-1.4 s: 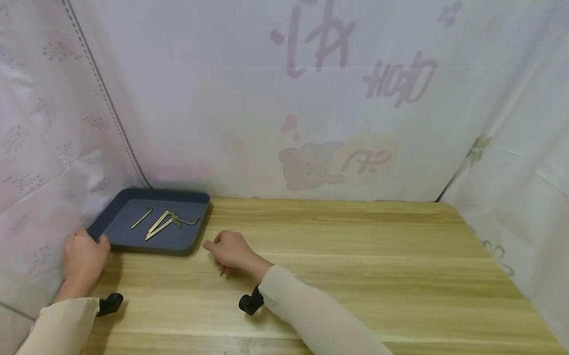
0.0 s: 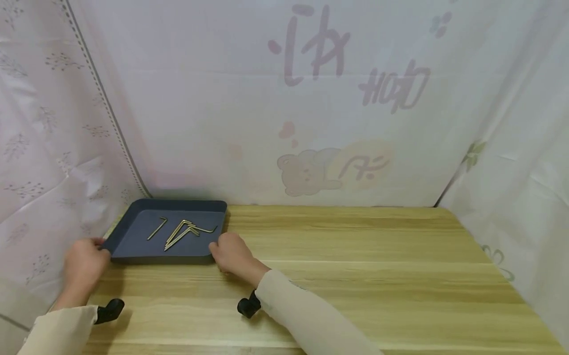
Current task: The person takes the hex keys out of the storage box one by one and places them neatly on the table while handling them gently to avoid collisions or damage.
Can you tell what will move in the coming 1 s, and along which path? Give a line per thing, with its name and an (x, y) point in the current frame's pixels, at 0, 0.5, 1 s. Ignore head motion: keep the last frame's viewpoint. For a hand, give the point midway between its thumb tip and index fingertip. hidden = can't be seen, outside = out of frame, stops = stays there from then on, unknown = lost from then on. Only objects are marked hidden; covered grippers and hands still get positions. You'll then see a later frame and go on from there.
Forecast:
dark blue tray: (167, 232) (198, 229) (234, 228)
left hand: (114, 248) (148, 244) (187, 242)
right hand: (228, 253) (260, 252) (297, 250)

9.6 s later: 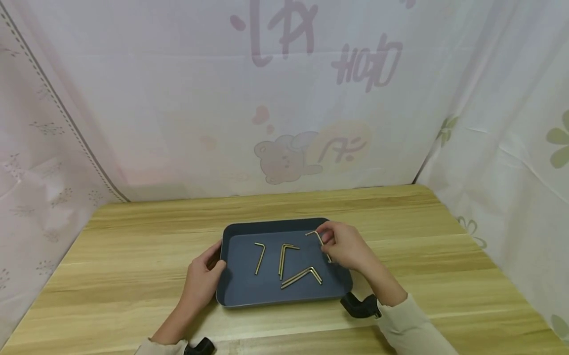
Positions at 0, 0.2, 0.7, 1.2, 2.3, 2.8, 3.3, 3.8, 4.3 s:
gold hex key: (322, 244) (329, 241) (341, 237) (351, 242) (360, 241) (361, 242) (362, 244) stops
right hand: (329, 240) (335, 238) (348, 233) (357, 236) (371, 237) (370, 237) (371, 236) (370, 232) (340, 226)

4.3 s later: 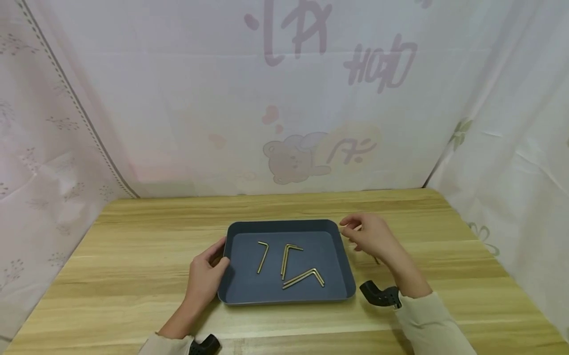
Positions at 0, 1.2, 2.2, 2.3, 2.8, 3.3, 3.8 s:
gold hex key: (286, 258) (289, 255) (286, 247) (286, 247) (290, 246) (313, 237) (338, 239)
right hand: (349, 228) (302, 247) (297, 248) (296, 248) (301, 247) (322, 239) (344, 235)

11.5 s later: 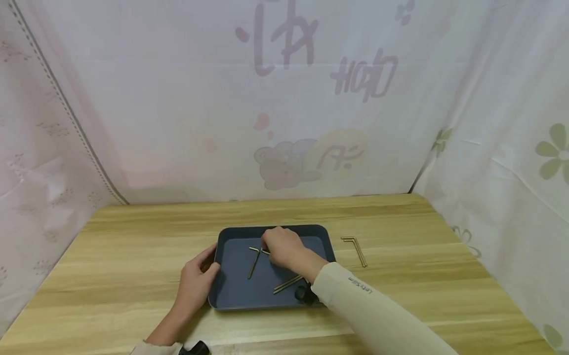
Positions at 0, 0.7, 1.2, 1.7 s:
gold hex key: (269, 253) (279, 241) (303, 233) (334, 230)
right hand: (276, 253) (288, 242) (312, 232) (341, 224)

